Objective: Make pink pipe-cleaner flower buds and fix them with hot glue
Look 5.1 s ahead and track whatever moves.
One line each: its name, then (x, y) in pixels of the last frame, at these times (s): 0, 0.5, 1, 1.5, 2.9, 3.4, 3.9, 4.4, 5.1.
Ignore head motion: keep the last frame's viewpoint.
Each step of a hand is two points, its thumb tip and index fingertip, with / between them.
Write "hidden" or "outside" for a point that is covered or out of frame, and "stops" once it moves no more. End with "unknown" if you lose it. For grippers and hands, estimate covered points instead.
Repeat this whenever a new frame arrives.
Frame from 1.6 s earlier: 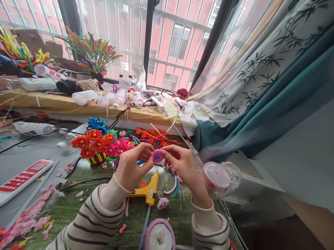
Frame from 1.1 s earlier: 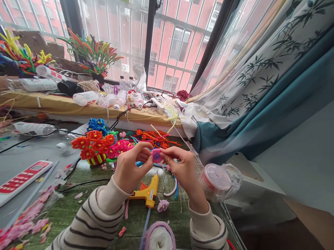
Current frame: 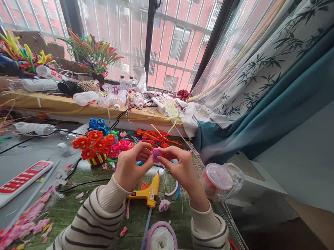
right hand: (157, 159)/(157, 154) (157, 158)/(157, 154) (158, 157)/(156, 155) (161, 153)/(159, 154) (160, 155)/(160, 152) stops

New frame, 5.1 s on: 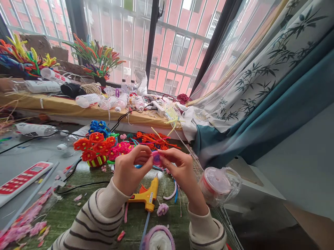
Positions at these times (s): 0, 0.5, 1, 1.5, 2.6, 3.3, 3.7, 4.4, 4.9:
pink and purple pipe-cleaner coil: (156, 158) (156, 158) (156, 158) (157, 158) (156, 155) (161, 152) (160, 154) (159, 157) (159, 159)
left hand: (153, 159)/(152, 156) (153, 158)/(152, 157) (153, 158)/(153, 157) (153, 159)/(152, 157) (155, 155)/(148, 150) (156, 155)/(153, 156) (157, 157)/(153, 158) (156, 161)/(154, 163) (156, 164)/(155, 166)
right hand: (160, 159)/(156, 154) (160, 159)/(156, 154) (160, 159)/(157, 154) (160, 157)/(158, 155) (161, 159)/(156, 157) (164, 155)/(163, 161) (162, 157)/(163, 162) (162, 156)/(158, 151) (162, 157)/(157, 153)

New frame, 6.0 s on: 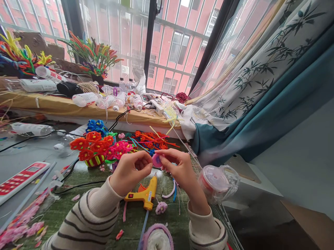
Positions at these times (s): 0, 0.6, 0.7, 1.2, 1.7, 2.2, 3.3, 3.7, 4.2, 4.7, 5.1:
left hand: (153, 165)/(153, 167) (154, 165)/(154, 168) (154, 166)/(153, 168) (154, 166)/(153, 169) (155, 167)/(154, 169) (155, 167)/(154, 169) (155, 169)/(154, 171) (157, 165)/(155, 166) (152, 162)/(157, 156) (155, 158)/(152, 160) (156, 163)/(154, 165)
right hand: (159, 159)/(154, 155) (161, 157)/(153, 155) (161, 157)/(153, 155) (161, 157)/(153, 155) (162, 158)/(153, 156) (162, 158)/(153, 157) (162, 160)/(154, 160) (162, 157)/(155, 155) (159, 159)/(153, 155) (160, 154)/(156, 158) (158, 157)/(158, 164)

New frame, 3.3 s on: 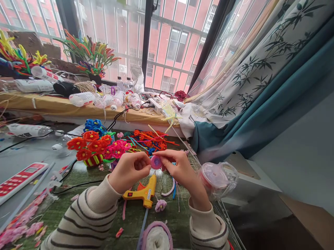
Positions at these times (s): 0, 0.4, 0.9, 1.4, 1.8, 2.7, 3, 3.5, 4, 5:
pink and purple pipe-cleaner coil: (156, 162) (157, 158) (157, 162) (152, 156) (154, 161) (155, 158) (157, 159) (167, 155) (184, 145) (175, 150)
left hand: (153, 167)/(152, 169) (155, 163)/(153, 165) (150, 161)/(154, 155) (153, 156)/(150, 159) (153, 161)/(152, 163) (156, 157)/(153, 163) (158, 158)/(154, 165) (160, 159)/(158, 169) (151, 150)/(152, 158) (160, 164)/(159, 160)
right hand: (160, 159)/(152, 158) (160, 155)/(153, 153) (157, 157)/(151, 153) (158, 152)/(155, 156) (155, 156)/(156, 162) (156, 159)/(155, 160) (156, 161)/(156, 161) (165, 156)/(166, 158) (184, 146)/(185, 152) (177, 152)/(174, 154)

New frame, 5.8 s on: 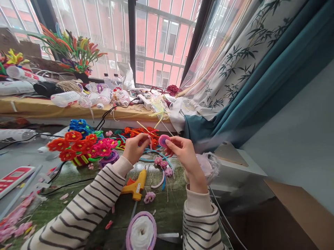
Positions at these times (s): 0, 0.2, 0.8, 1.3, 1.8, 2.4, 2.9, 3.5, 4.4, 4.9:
pink and purple pipe-cleaner coil: (164, 141) (163, 143) (151, 149) (151, 148) (150, 148) (148, 151) (147, 152) (148, 153) (150, 151) (152, 147)
pink pipe cleaner: (150, 142) (146, 149) (141, 146) (140, 147) (141, 145) (141, 149) stops
left hand: (151, 140)/(151, 140) (145, 138)/(143, 140) (142, 148)/(142, 150) (141, 149)/(142, 150) (141, 148)/(142, 151) (143, 150)/(144, 153) (144, 150)/(144, 154) (146, 151)/(145, 156) (142, 150)/(141, 151) (142, 153)/(144, 153)
right hand: (164, 141)/(164, 144) (164, 142)/(163, 146) (152, 149)/(152, 152) (151, 148)/(150, 150) (150, 148)/(151, 150) (147, 151)/(149, 153) (146, 154)/(148, 154) (145, 155)/(150, 157) (149, 152)/(151, 153) (149, 150)/(151, 148)

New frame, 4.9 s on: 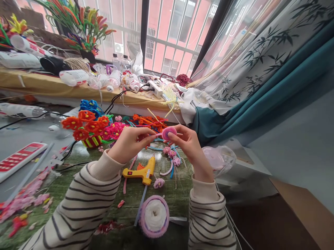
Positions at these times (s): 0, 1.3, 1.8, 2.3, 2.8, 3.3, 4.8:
pink and purple pipe-cleaner coil: (169, 133) (151, 149) (166, 139) (160, 144) (160, 141) (162, 139) (167, 139)
pink pipe cleaner: (158, 135) (128, 157) (145, 142) (132, 158) (152, 144) hidden hidden
pale pink pipe cleaner: (125, 182) hidden hidden (128, 188) stops
left hand: (158, 138)/(157, 139) (120, 186)/(118, 195) unknown
right hand: (167, 135)/(167, 135) (146, 153)/(152, 153) (162, 140)/(165, 142) (160, 145)/(162, 146) (159, 143)/(158, 143) (161, 139)/(159, 139) (165, 143)/(165, 141)

